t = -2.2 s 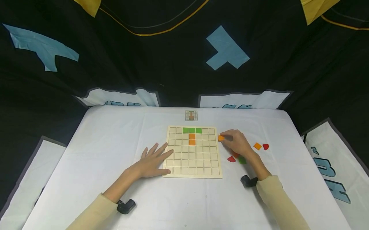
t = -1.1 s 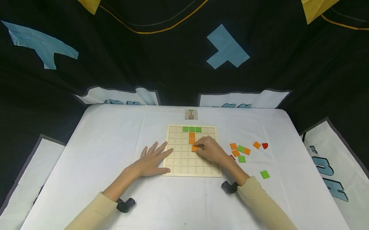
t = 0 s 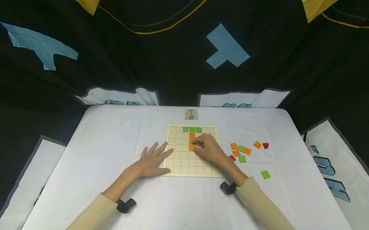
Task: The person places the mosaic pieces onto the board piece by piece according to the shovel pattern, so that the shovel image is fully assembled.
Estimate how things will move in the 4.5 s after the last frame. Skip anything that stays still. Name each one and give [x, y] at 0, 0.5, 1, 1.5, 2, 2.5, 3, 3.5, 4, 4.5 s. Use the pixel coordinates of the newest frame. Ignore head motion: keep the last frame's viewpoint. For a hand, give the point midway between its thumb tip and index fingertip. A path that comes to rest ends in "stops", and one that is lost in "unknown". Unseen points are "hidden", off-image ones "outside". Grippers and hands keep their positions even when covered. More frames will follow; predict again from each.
orange square tile: [234, 146] [234, 146] [234, 146] [234, 146] [233, 146] [232, 146] [221, 143] [202, 148] [196, 153] [193, 154]
right hand: [189, 145] [206, 138] [222, 138] [226, 143] [229, 145] [227, 145] [216, 143] [197, 148] [190, 152] [189, 153]

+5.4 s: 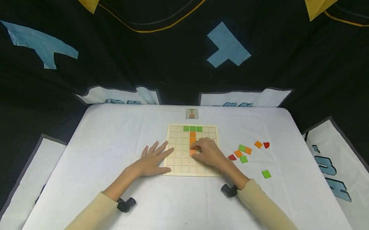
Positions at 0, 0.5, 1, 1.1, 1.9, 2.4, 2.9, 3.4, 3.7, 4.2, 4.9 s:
orange square tile: [248, 151] [248, 151] [248, 151] [248, 151] [248, 151] [248, 150] [247, 148] [242, 144] [234, 144] [208, 149] [201, 153]
right hand: [188, 152] [205, 144] [231, 145] [235, 146] [244, 149] [243, 150] [243, 148] [238, 144] [229, 144] [204, 149] [195, 152]

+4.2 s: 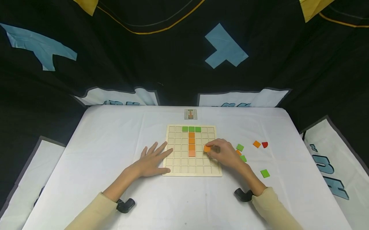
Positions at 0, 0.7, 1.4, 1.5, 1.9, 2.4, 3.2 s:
orange square tile: [207, 149] [200, 153] stops
right hand: [203, 149] [194, 153] [193, 154] [194, 154] [194, 154] [195, 153] [222, 146]

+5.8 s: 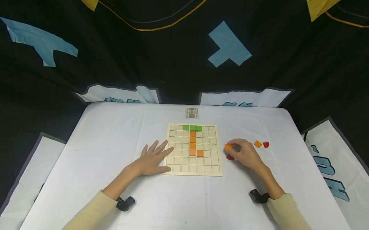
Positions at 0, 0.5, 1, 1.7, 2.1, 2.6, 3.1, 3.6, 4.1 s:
orange square tile: [228, 148] [210, 145] [195, 147] [188, 152] stops
right hand: [222, 148] [204, 145] [190, 148] [182, 153] [181, 153] [180, 153] [187, 147] [212, 141] [235, 143]

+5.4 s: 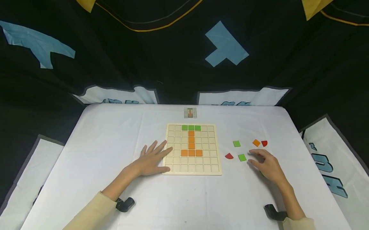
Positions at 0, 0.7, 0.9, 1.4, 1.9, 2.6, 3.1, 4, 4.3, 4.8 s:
green square tile: [242, 158] [242, 158] [242, 157] [242, 157] [225, 151] [200, 159] stops
right hand: [245, 156] [239, 157] [239, 157] [239, 157] [222, 152] [198, 159] [196, 160] [206, 155] [227, 147] [248, 141]

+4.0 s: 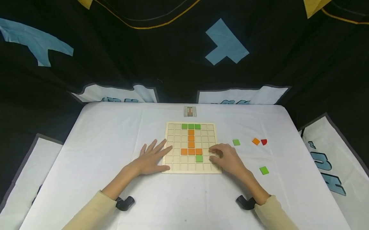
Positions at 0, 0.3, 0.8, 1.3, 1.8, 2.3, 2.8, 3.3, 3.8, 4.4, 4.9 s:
orange square tile: [256, 141] [256, 141] [256, 141] [255, 141] [247, 139] [222, 143] [199, 152] [191, 156] stops
right hand: [205, 153] [227, 146] [248, 140] [250, 140] [241, 139] [217, 143] [193, 152] [185, 157] stops

